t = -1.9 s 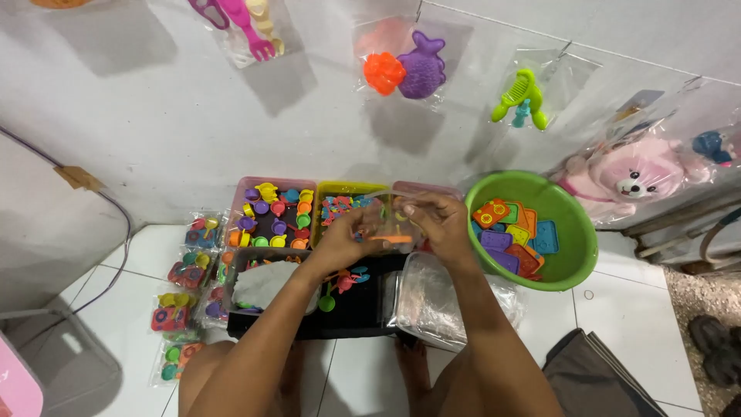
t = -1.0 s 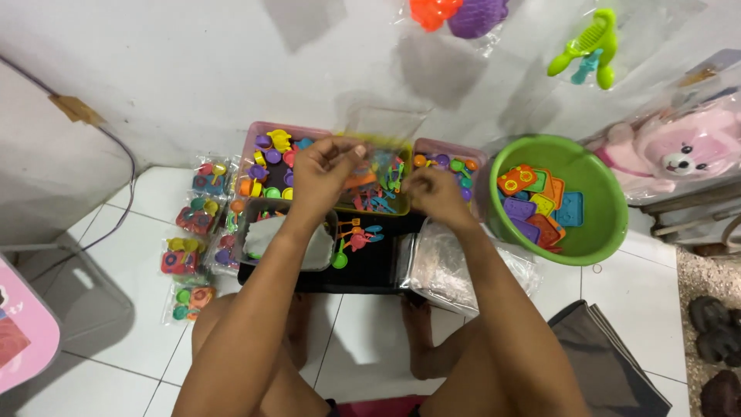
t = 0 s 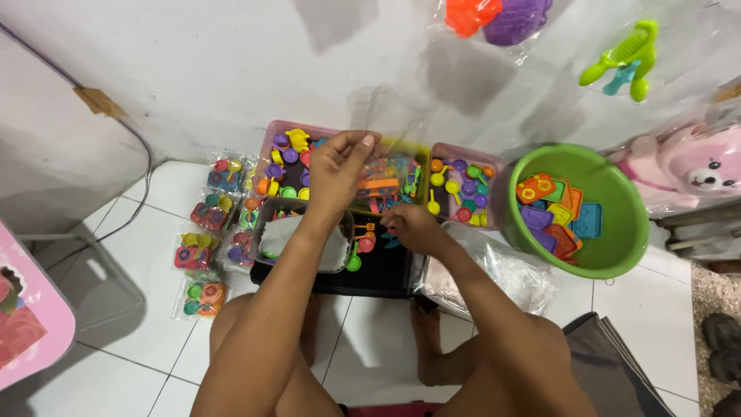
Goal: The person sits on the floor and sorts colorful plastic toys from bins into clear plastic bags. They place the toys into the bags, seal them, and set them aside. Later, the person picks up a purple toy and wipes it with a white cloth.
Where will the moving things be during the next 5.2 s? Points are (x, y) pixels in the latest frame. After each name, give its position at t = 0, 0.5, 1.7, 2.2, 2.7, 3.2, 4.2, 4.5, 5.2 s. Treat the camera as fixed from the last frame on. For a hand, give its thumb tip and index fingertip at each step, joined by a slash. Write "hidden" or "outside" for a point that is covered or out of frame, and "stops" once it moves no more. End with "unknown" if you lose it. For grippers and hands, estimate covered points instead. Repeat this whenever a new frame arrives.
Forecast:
clear plastic bag with orange toy stove: (384, 148) (393, 215) (416, 199) (408, 183) (402, 181) (399, 185) (414, 213) (414, 205) (436, 208)
pair of small pink toy utensils: (389, 224) hidden (489, 180) (482, 178) (474, 175) (467, 173) (450, 184) (445, 180) (465, 183)
left hand: (369, 140)/(376, 136) (398, 177)/(404, 197) (422, 168)/(438, 162) (407, 163)/(421, 160) (404, 161)/(417, 160) (404, 164)/(418, 164) (423, 192)/(431, 192) (421, 184)/(432, 184) (438, 222)/(445, 209)
right hand: (396, 222)/(384, 224) (455, 176)/(440, 166) (492, 163)/(492, 149) (452, 184)/(451, 178) (453, 199)/(448, 203) (464, 175)/(462, 159) (454, 177)/(452, 168) (469, 158)/(469, 134) (480, 154)/(466, 153)

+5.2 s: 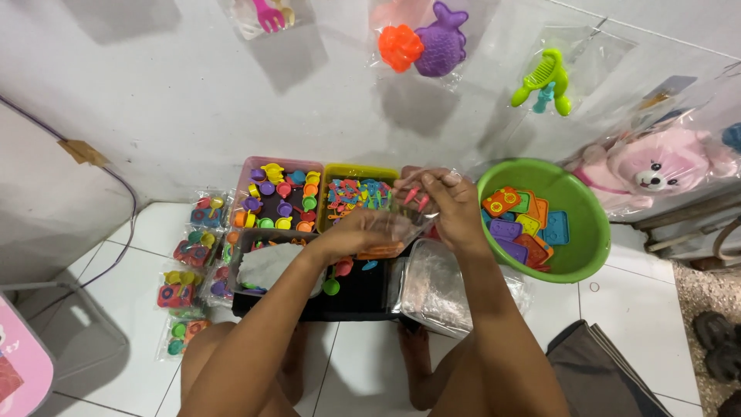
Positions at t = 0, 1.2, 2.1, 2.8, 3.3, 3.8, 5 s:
clear plastic bag with orange toy stove: (396, 225) (400, 219) (406, 185) (391, 195) (396, 194) (392, 198) (391, 190)
pair of small pink toy utensils: (417, 199) (400, 214) (391, 218) (388, 196) (396, 192) hidden (394, 201)
left hand: (399, 238)/(407, 225) (384, 243)/(396, 223) (377, 223)/(385, 215) (377, 211)/(382, 202) (381, 204)/(390, 191) (380, 202)/(384, 196) (376, 198)/(383, 186)
right hand: (428, 172)/(416, 173) (410, 175)/(402, 175) (396, 234)/(399, 207) (394, 202)/(400, 191) (399, 181)/(405, 175) (380, 194)/(388, 179) (395, 185)/(400, 176)

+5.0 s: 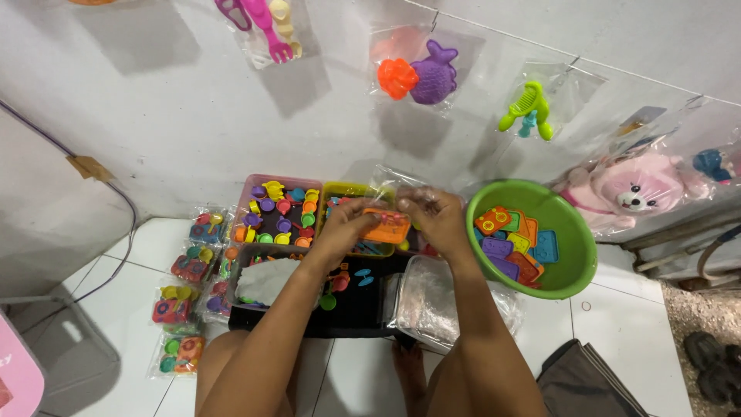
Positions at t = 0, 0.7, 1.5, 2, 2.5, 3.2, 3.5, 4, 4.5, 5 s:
clear plastic bag with orange toy stove: (391, 208) (397, 213) (371, 222) (337, 190) (335, 194) (363, 226) (374, 233) (386, 241) (385, 245) (390, 238)
pair of small pink toy utensils: (394, 219) (393, 233) (367, 246) hidden hidden hidden hidden hidden hidden hidden
pair of small blue toy utensils: (364, 277) (364, 277) (364, 277) (368, 264) (372, 251) (424, 201) (411, 205) (404, 215) (394, 214) (391, 214)
left hand: (376, 216)/(383, 205) (377, 230)/(383, 211) (365, 194)/(373, 190) (326, 177)/(338, 172) (328, 180)/(337, 172) (361, 201)/(370, 191) (385, 217)/(390, 205) (389, 228)/(395, 215) (393, 230)/(397, 216) (394, 223)/(397, 211)
right hand: (395, 204)/(400, 196) (419, 188)/(415, 175) (396, 228)/(392, 212) (367, 284)/(361, 281) (375, 261)/(364, 247) (425, 197)/(434, 187) (412, 205)/(424, 186) (409, 217)/(407, 205) (402, 213)/(403, 203) (400, 213)/(410, 185)

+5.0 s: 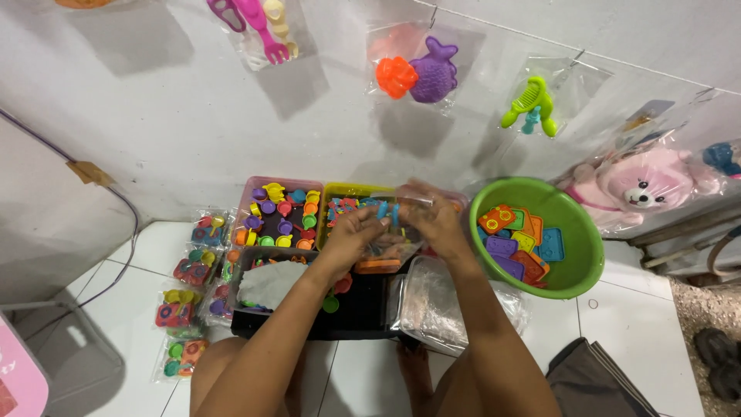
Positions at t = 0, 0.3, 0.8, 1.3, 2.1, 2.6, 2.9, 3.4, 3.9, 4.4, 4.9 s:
clear plastic bag with orange toy stove: (388, 237) (383, 238) (405, 235) (409, 237) (409, 229) (408, 224) (408, 220) (403, 231) (405, 218) (403, 218) (398, 205)
pair of small pink toy utensils: hidden hidden hidden (399, 271) (399, 269) (398, 265) (398, 262) (400, 262) (401, 258) (403, 256) (405, 246)
pair of small blue toy utensils: (388, 213) (384, 213) (405, 200) (414, 204) (405, 213) (400, 221) (399, 217) (397, 220) (397, 219) (396, 235) (392, 223)
left hand: (392, 222)/(395, 210) (389, 223)/(395, 215) (395, 268)/(404, 248) (390, 265)/(406, 252) (388, 259)/(405, 251) (388, 256)/(406, 245) (387, 251)/(406, 242) (391, 250)/(405, 239) (389, 253)/(402, 234) (390, 250)/(399, 234) (384, 243)/(382, 243)
right hand: (397, 212)/(407, 183) (386, 216)/(383, 216) (412, 195)/(405, 188) (435, 186)/(416, 179) (407, 211)/(405, 197) (410, 199)/(401, 191) (400, 208)/(399, 196) (408, 205)/(410, 200) (405, 205)/(410, 194) (403, 216)/(407, 200) (396, 223)/(401, 205)

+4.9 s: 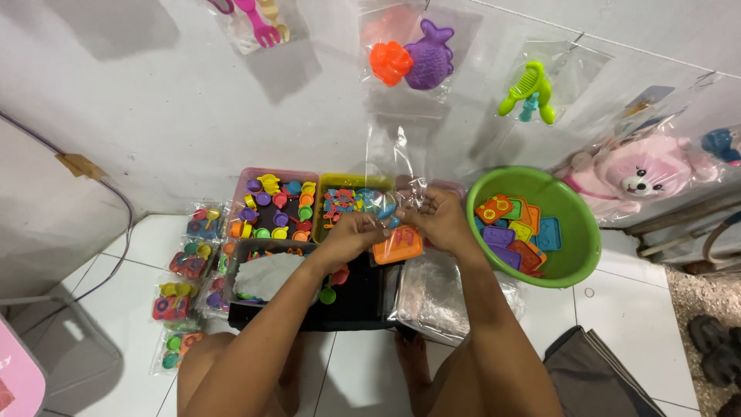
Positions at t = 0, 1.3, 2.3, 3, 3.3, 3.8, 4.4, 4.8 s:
pair of small pink toy utensils: (404, 239) (401, 238) (397, 232) (397, 234) (398, 233) (400, 232) (404, 225) (403, 223)
left hand: (383, 236)/(380, 236) (374, 204)/(388, 211) (370, 203)/(381, 208) (373, 207)/(382, 210) (374, 205)/(383, 210) (374, 204)/(385, 206) (371, 199)/(379, 201) (371, 200)/(381, 198)
right hand: (395, 216)/(400, 197) (396, 201)/(402, 196) (394, 204)/(398, 190) (391, 206)/(394, 193) (392, 204)/(396, 193) (394, 201)/(397, 191) (396, 195)/(399, 189) (397, 193)/(402, 185)

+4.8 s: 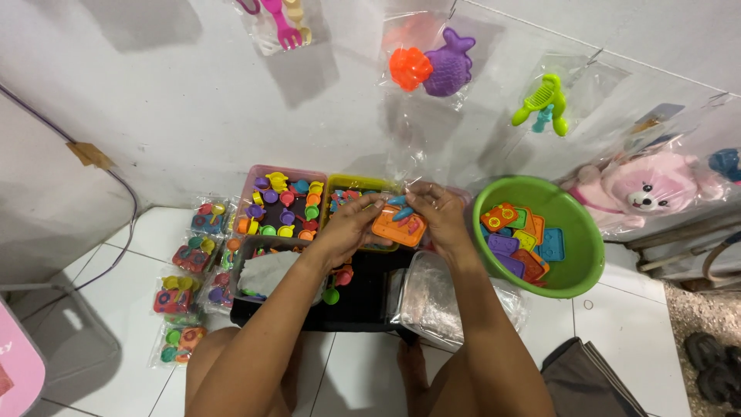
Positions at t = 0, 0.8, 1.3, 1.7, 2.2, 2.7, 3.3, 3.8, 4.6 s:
clear plastic bag with orange toy stove: (406, 195) (402, 206) (400, 211) (397, 214) (397, 210) (399, 204) (398, 219) (397, 213) (385, 228)
pair of small pink toy utensils: (411, 226) (409, 229) (407, 230) (404, 234) (402, 229) (399, 220) (408, 229) (409, 226) (398, 253)
pair of small blue toy utensils: (401, 207) (399, 210) (400, 211) (397, 213) (395, 212) (394, 201) (395, 213) (392, 225) (380, 258)
left hand: (381, 202)/(391, 200) (378, 204)/(390, 200) (379, 208)/(390, 204) (379, 202)/(388, 202) (379, 202)/(386, 200) (379, 197)/(387, 198) (382, 204)/(392, 204) (389, 208)/(392, 207) (390, 181)/(403, 182)
right hand: (406, 196)/(412, 188) (407, 196)/(412, 193) (408, 197)/(411, 193) (404, 206)/(406, 196) (401, 206)/(405, 195) (403, 211)/(409, 200) (401, 206)/(408, 208) (405, 203)/(409, 194) (395, 226)/(392, 212)

